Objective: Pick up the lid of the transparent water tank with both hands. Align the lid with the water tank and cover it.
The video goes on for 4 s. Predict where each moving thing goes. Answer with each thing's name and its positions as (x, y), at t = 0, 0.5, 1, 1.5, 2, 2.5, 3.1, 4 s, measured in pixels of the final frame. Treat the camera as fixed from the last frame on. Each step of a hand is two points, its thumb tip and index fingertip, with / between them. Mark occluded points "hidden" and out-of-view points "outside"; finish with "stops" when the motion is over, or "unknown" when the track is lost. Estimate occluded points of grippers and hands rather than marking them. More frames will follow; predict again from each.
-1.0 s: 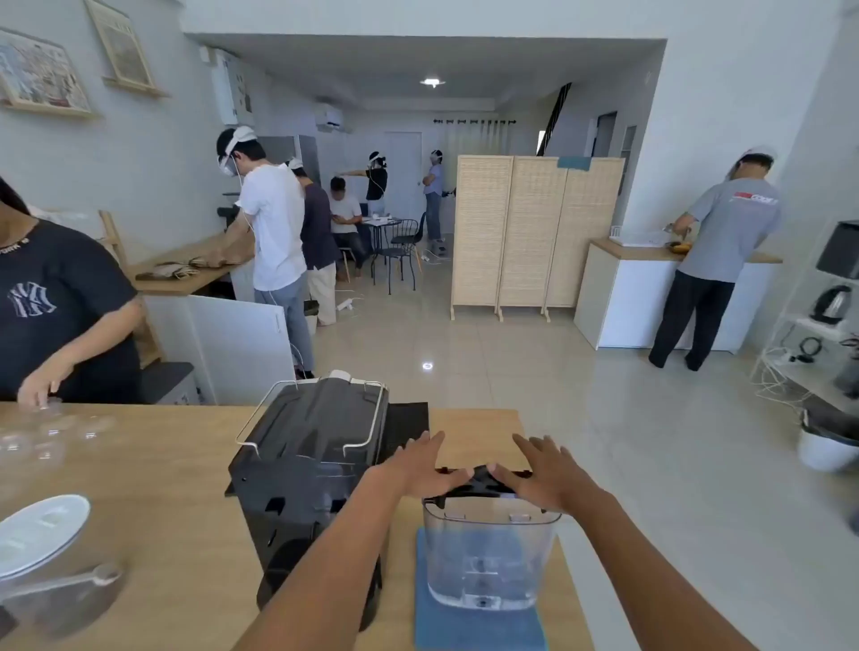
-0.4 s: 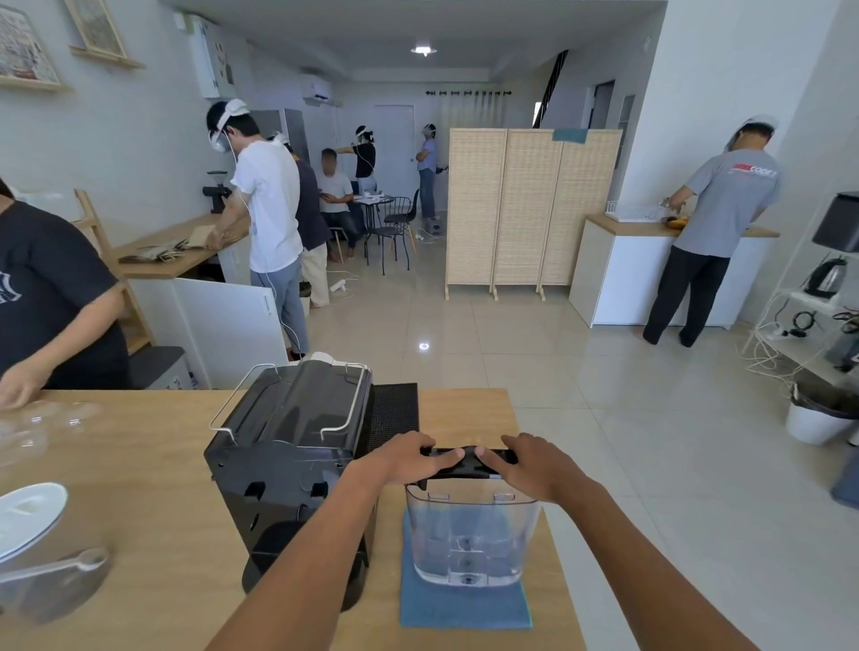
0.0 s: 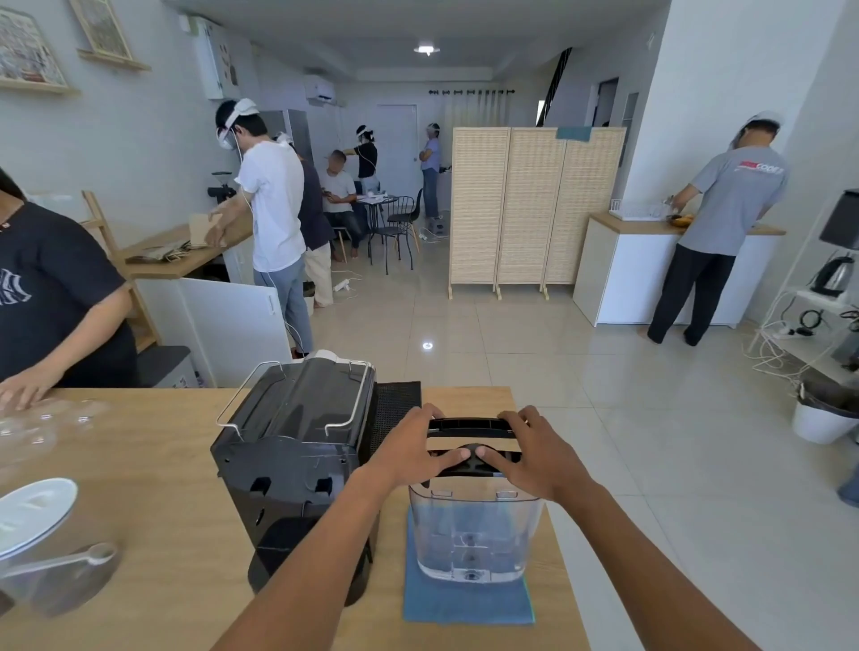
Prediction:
transparent water tank: (472, 529) (472, 529) (472, 529) (472, 529) (472, 529) (473, 533) (467, 531) (325, 562)
black water tank lid: (472, 448) (471, 447) (473, 454) (471, 476) (474, 474) (476, 473) (473, 479) (303, 491)
left hand: (468, 453)/(446, 422) (466, 443)/(446, 411) (467, 457)/(445, 408) (463, 491)/(446, 443) (462, 503)/(442, 445) (454, 534)/(457, 438) (441, 525)/(452, 441) (274, 551)/(277, 452)
right hand: (479, 446)/(498, 417) (480, 448)/(501, 402) (489, 459)/(507, 409) (503, 489)/(505, 441) (503, 496)/(506, 446) (499, 531)/(496, 442) (494, 529)/(493, 444) (329, 552)/(329, 448)

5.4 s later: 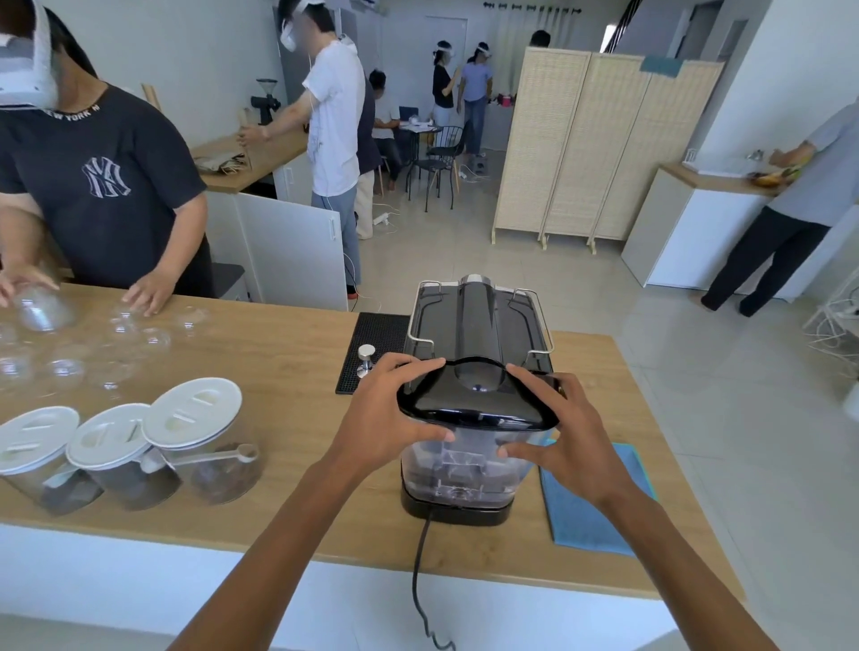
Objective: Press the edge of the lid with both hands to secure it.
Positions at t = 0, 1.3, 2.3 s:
left hand: (457, 438)/(443, 358) (457, 437)/(417, 359) (454, 430)/(416, 356)
right hand: (499, 450)/(512, 365) (506, 446)/(549, 378) (502, 437)/(549, 377)

